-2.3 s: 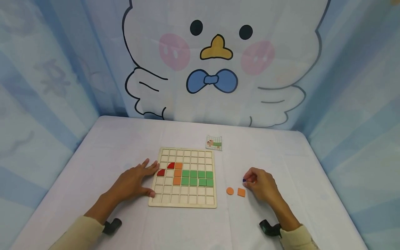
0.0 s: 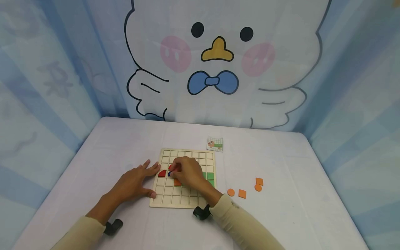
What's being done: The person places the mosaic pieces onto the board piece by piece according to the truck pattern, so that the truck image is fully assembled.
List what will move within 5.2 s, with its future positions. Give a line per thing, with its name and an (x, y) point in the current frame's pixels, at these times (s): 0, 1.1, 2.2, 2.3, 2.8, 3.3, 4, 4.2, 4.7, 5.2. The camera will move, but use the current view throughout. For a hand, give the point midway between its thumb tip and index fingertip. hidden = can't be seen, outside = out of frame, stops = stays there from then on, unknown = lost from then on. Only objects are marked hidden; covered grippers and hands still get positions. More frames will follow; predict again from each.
orange square tile: (242, 194) (242, 194) (242, 194) (242, 194) (242, 194) (243, 194) (244, 194) (244, 194) (237, 188) (220, 181)
right hand: (172, 173) (176, 171) (216, 176) (219, 176) (236, 181) (238, 188) (241, 193) (241, 193) (237, 185) (220, 180)

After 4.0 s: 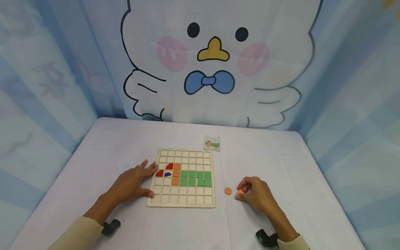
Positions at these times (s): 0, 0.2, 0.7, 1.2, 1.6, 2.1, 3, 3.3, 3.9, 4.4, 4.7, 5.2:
orange square tile: (241, 192) (241, 193) (234, 186) (217, 180) (199, 177) (180, 176) (167, 181) stops
right hand: (238, 192) (238, 192) (233, 184) (217, 178) (201, 175) (179, 174) (169, 178) (171, 177) (189, 174) (206, 173) (213, 173) (224, 173)

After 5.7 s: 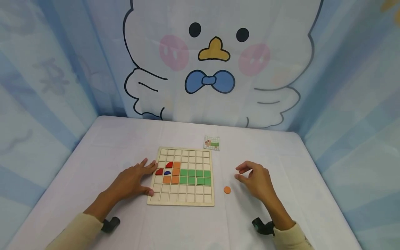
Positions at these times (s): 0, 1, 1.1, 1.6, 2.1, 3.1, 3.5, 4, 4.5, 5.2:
orange square tile: (255, 179) (255, 179) (255, 179) (254, 178) (254, 178) (235, 175) (218, 174) (197, 175) (182, 177) (164, 178)
right hand: (237, 172) (256, 179) (255, 181) (253, 180) (254, 177) (237, 173) (218, 171) (197, 173) (183, 175) (167, 176)

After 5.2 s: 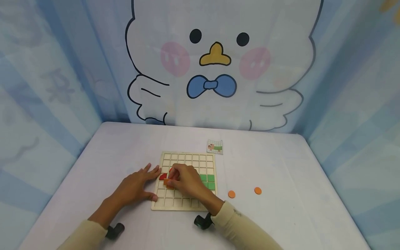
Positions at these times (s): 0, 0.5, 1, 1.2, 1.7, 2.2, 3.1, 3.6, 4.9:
orange round tile: (231, 194) (231, 194) (231, 194) (231, 194) (231, 194) (231, 194) (231, 194) (226, 194) (183, 190)
right hand: (170, 180) (165, 181) (165, 182) (168, 182) (186, 182) (207, 184) (231, 190) (226, 191) (184, 188)

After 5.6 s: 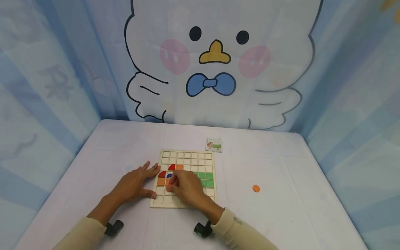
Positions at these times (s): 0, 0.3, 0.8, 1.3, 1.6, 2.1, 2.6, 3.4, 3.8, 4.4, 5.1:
orange round tile: (256, 188) (256, 188) (256, 188) (256, 188) (256, 188) (256, 188) (256, 188) (255, 187) (245, 188) (221, 185) (201, 187)
right hand: (171, 185) (170, 188) (171, 191) (182, 188) (195, 186) (219, 185) (243, 183) (253, 185) (246, 186) (222, 184) (202, 185)

